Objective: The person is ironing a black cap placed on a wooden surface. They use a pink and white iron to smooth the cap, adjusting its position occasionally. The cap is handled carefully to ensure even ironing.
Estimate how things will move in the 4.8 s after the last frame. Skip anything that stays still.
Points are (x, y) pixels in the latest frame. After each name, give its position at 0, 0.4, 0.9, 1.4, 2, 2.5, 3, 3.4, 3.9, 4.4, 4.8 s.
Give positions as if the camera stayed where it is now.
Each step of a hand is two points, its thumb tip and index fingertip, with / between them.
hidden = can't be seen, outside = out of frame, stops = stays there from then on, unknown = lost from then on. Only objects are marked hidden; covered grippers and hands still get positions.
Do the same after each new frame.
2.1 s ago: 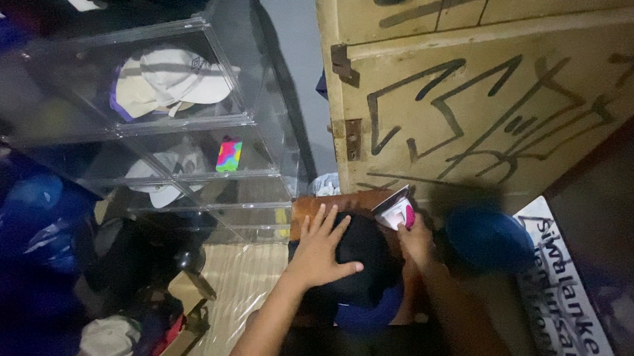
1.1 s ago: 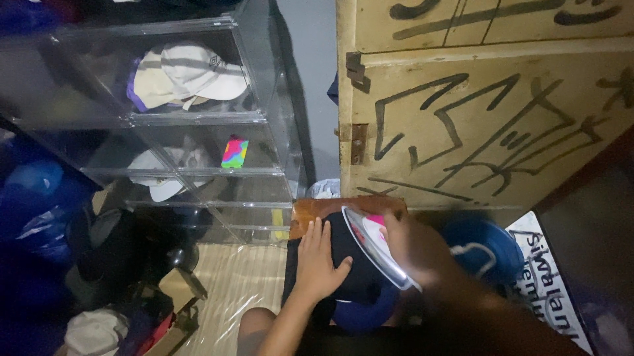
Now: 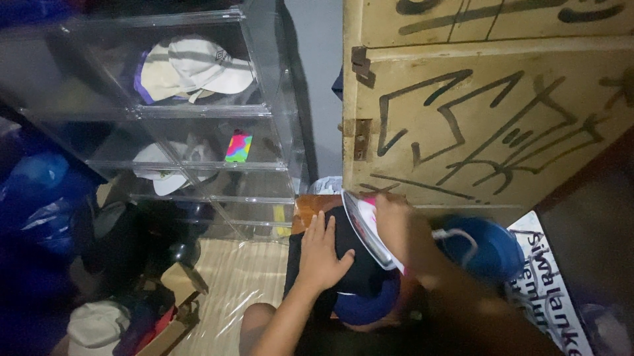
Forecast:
pink and white iron: (369, 229) (384, 258) (368, 228) (354, 216) (363, 229) (353, 218) (376, 215) (378, 235) (378, 245) (381, 241) (368, 220)
left hand: (354, 252)/(332, 218) (354, 251)/(333, 217) (350, 250)/(332, 218) (350, 250)/(331, 218) (348, 251)/(329, 220) (347, 251)/(326, 220) (344, 250)/(325, 217) (344, 248)/(326, 216) (343, 254)/(323, 225) (348, 276)/(309, 227) (348, 274)/(310, 229)
right hand: (378, 202)/(384, 210) (395, 248)/(402, 242) (386, 207)/(383, 209) (368, 196)/(367, 200) (384, 202)/(383, 211) (366, 197)/(364, 200) (391, 191)/(390, 194) (398, 211)/(397, 217) (399, 215)/(396, 229) (390, 223)/(395, 230) (386, 198)/(382, 201)

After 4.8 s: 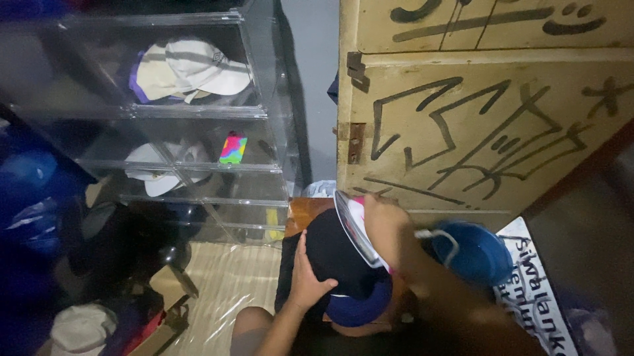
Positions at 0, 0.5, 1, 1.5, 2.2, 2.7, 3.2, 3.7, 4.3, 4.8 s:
pink and white iron: (359, 227) (377, 260) (333, 213) (368, 249) (324, 214) (324, 214) (328, 206) (373, 247) (365, 230) (372, 221)
right hand: (376, 206)/(373, 209) (395, 246)/(392, 248) (342, 196)/(340, 192) (385, 229)/(380, 231) (333, 198)/(329, 193) (333, 198)/(330, 193) (335, 186)/(334, 185) (394, 225)/(393, 213) (384, 208)/(383, 210) (392, 203)/(390, 209)

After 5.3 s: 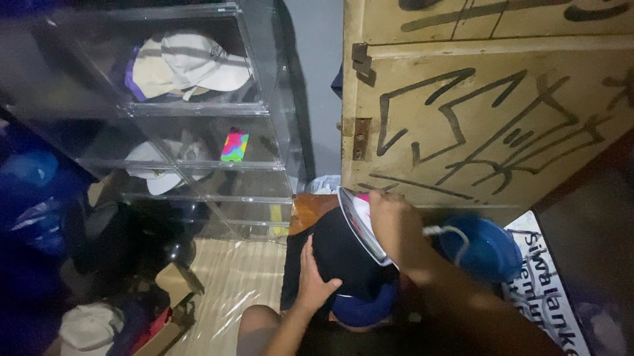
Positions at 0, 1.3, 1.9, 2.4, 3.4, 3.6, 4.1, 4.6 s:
pink and white iron: (364, 224) (331, 218) (304, 231) (365, 213) (338, 217) (304, 223) (384, 229) (364, 220)
left hand: (344, 279)/(310, 239) (338, 280)/(308, 240) (337, 281)/(307, 246) (336, 281)/(307, 239) (335, 283)/(307, 240) (336, 279)/(305, 245) (330, 280)/(307, 237) (332, 274)/(303, 237)
right hand: (382, 203)/(378, 208) (342, 205)/(340, 200) (306, 211)/(307, 208) (381, 200)/(383, 191) (354, 202)/(353, 200) (306, 204)/(308, 203) (399, 222)/(401, 216) (381, 197)/(379, 200)

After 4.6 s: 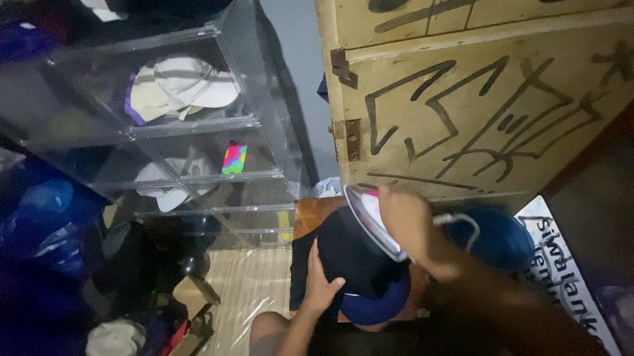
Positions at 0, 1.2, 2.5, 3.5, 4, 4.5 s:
pink and white iron: (373, 221) (368, 215) (346, 230) (360, 225) (348, 217) (357, 235)
blue-brimmed cap with black cloth cover: (360, 263) (355, 263) (339, 274) (347, 269) (344, 267) (340, 265)
left hand: (346, 277)/(315, 241) (349, 303)/(327, 294) (311, 294)/(301, 284) (311, 271)/(308, 257) (311, 277)/(311, 274) (312, 284)/(303, 278)
right hand: (389, 197)/(388, 200) (383, 195)/(381, 196) (362, 207)/(361, 209) (377, 203)/(373, 206) (358, 198)/(356, 197) (375, 214)/(377, 210)

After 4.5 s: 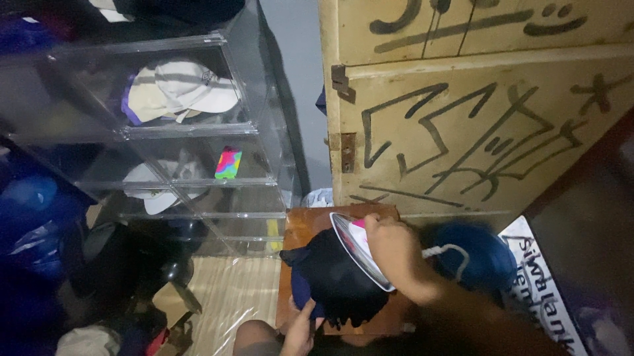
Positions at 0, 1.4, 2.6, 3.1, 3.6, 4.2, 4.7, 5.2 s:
pink and white iron: (361, 248) (351, 243) (346, 246) (367, 258) (340, 243) (324, 234) (361, 252) (324, 234)
blue-brimmed cap with black cloth cover: (339, 278) (347, 283) (351, 285) (350, 287) (351, 288) (349, 285) stops
left hand: (310, 297)/(301, 290) (320, 232)/(318, 242) (312, 238)/(313, 246) (312, 239)/(311, 248) stops
right hand: (379, 228)/(381, 224) (347, 219)/(363, 211) (342, 230)/(353, 218) (367, 240)/(377, 238) (337, 228)/(350, 215) (314, 217)/(335, 218) (364, 235)/(376, 232) (315, 218)/(331, 212)

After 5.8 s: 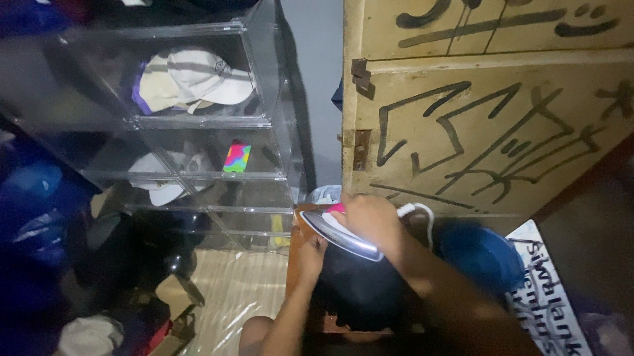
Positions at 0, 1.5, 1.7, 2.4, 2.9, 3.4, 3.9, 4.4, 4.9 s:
pink and white iron: (341, 230) (380, 256) (355, 234) (389, 261) (386, 257) (384, 255) (382, 254) (382, 245) (378, 246)
right hand: (332, 214)/(348, 208) (381, 248)/(397, 236) (352, 216)/(366, 208) (387, 242)/(398, 240) (381, 237)/(392, 236) (377, 233)/(389, 231) (376, 231)/(382, 221) (378, 224)/(390, 221) (375, 225)/(388, 225)

